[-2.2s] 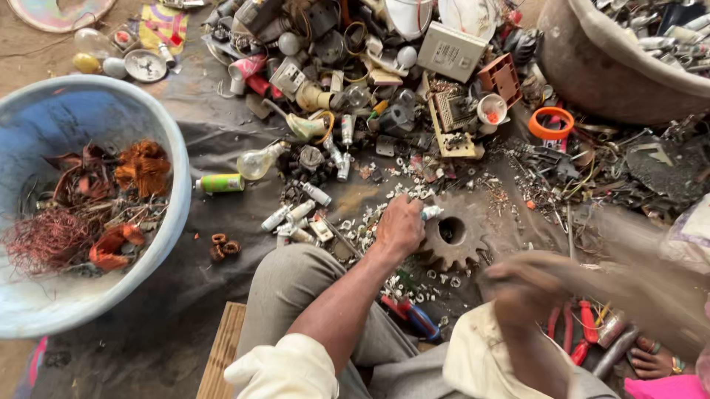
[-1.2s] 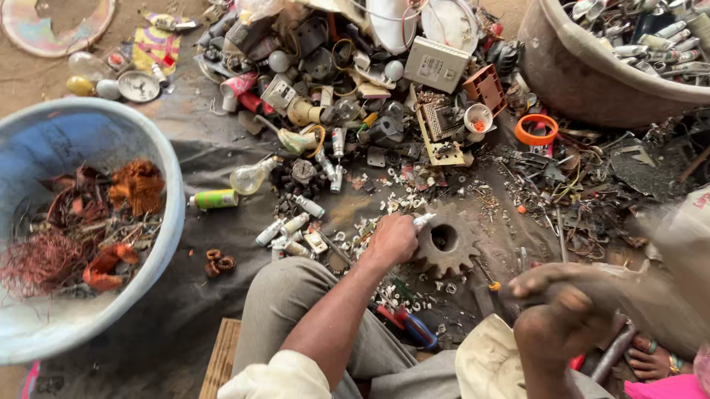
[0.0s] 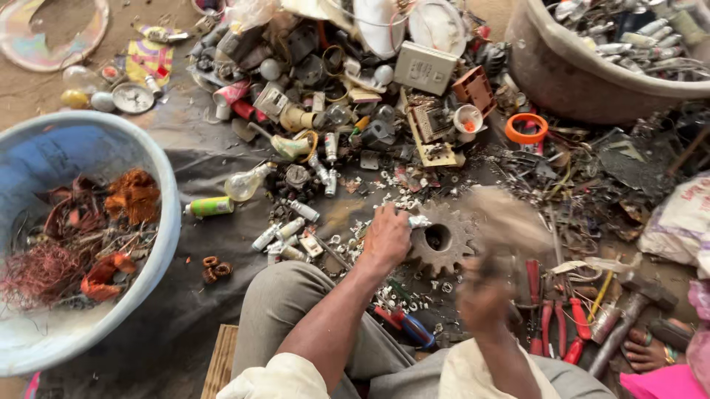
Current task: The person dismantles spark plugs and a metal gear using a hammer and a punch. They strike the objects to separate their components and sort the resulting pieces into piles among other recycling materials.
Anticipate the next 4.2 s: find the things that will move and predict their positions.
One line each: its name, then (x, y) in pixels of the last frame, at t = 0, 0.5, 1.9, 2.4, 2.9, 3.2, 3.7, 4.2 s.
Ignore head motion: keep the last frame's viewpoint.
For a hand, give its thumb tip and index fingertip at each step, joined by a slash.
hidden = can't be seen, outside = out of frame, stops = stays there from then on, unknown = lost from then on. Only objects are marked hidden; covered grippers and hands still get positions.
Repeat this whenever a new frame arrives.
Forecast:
metal-handled hammer: (499, 246) (469, 237) (441, 257) (445, 277) stops
white and silver spark plug: (418, 222) (418, 225) hidden (407, 222) (394, 215) hidden hidden hidden
small white spark plug fragment: hidden hidden hidden (421, 259) (432, 252) (441, 249) (443, 246) (444, 241)
left hand: (399, 223)/(400, 225) (410, 228)/(407, 237) (428, 235)/(440, 228) (411, 217)/(388, 192) (395, 201)/(391, 198) (434, 241)/(438, 243) (439, 243)/(453, 240) (434, 237)/(437, 229)
right hand: (470, 264)/(470, 267) (454, 261)/(471, 263) (414, 269)/(410, 265) (414, 263)/(418, 252) (430, 255)/(422, 250) (442, 253)/(439, 241) (438, 253)/(447, 245) (439, 250)/(448, 231)

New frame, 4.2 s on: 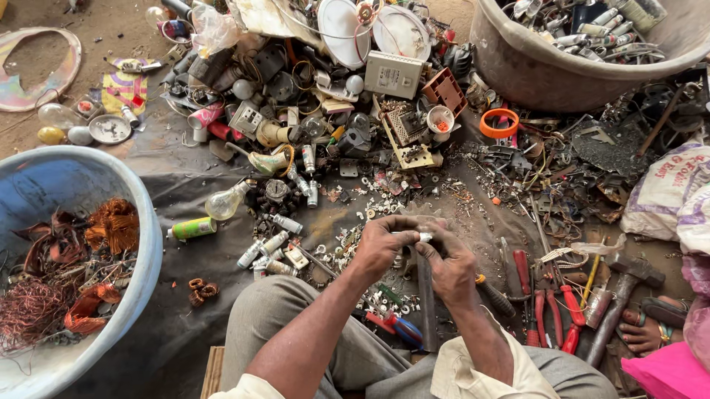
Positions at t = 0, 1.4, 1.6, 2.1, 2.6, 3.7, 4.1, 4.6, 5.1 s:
metal-handled hammer: (425, 272) (425, 272) (425, 272) (425, 272) (425, 272) (425, 272) (432, 264) (424, 252) (585, 252)
white and silver spark plug: hidden hidden hidden (410, 220) (389, 241) hidden hidden hidden hidden
white and silver spark plug: (312, 194) (312, 194) (312, 194) (312, 194) (312, 194) (316, 188) (380, 224) (389, 235) (395, 232)
left hand: (415, 233)/(418, 225) (419, 237)/(424, 230) (421, 241)/(424, 234) (408, 224)/(413, 213) (391, 215)/(401, 211) (311, 214)/(313, 217) (365, 236)/(358, 236) (388, 249)/(373, 244) (382, 239)/(383, 235)
right hand: (420, 245)/(428, 226) (433, 240)/(425, 231) (434, 237)/(428, 230) (436, 239)/(432, 240) (433, 238)/(427, 229) (441, 257)/(464, 237) (415, 275)/(419, 269) (421, 273)/(437, 269) (502, 278)/(505, 258)

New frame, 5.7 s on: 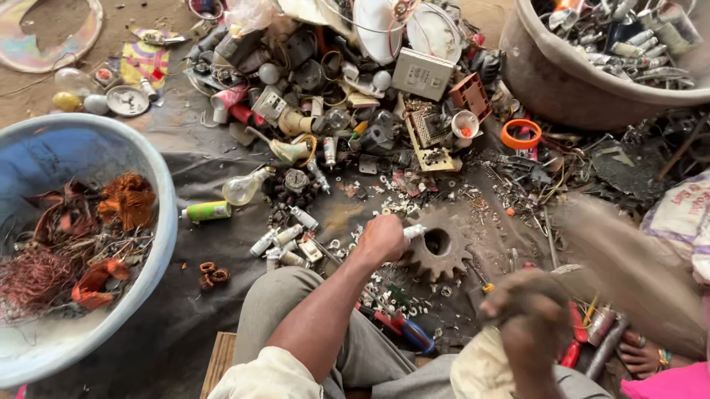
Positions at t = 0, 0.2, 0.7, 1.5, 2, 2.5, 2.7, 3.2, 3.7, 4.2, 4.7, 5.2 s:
metal-handled hammer: (621, 277) (481, 265) (496, 258) (442, 253) (539, 289) (495, 261) (456, 261) (451, 251) (463, 255) (458, 256) (474, 251) (456, 255)
left hand: (398, 240)/(404, 232) (397, 243)/(395, 241) (396, 246)/(392, 244) (396, 233)/(397, 232) (393, 241)/(398, 237) (392, 238)/(399, 232) (395, 240)/(396, 234) (399, 240)/(392, 240) (405, 239)/(393, 236) (399, 235)/(398, 238) (403, 245)/(400, 242) (400, 239)/(398, 249)
right hand: (542, 300)/(520, 292) (447, 267)/(436, 276) (499, 274)/(473, 271) (444, 269)/(446, 286) (459, 273)/(447, 276) (477, 278)/(460, 281) (454, 268)/(446, 289) (442, 266)/(442, 283) (459, 267)/(447, 284) (454, 275)/(443, 293) (467, 268)/(457, 286) (455, 270)/(444, 285)

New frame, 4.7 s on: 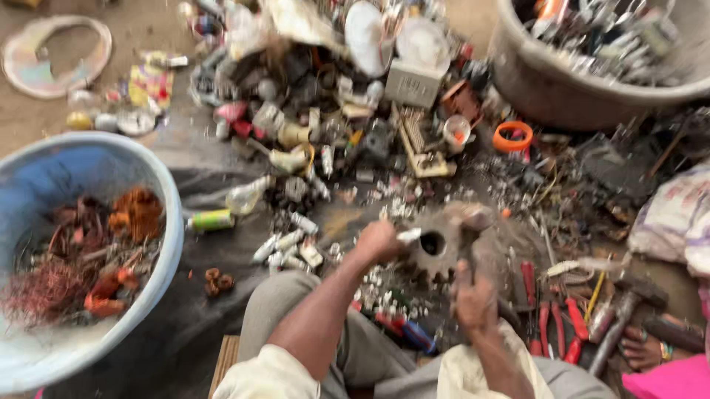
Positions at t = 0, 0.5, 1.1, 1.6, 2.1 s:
metal-handled hammer: (468, 246) (451, 251) (422, 277) stops
white and silver spark plug: (408, 235) (405, 234) (415, 251) (400, 221) (399, 220)
left hand: (400, 243)/(397, 241) (397, 238)/(396, 248) (416, 243)/(415, 243) (416, 223)/(403, 225) (408, 228)/(404, 211)
right hand: (462, 263)/(454, 281) (450, 265)/(441, 282) (420, 266)/(423, 252) (413, 269)/(425, 253) (432, 257)/(426, 247)

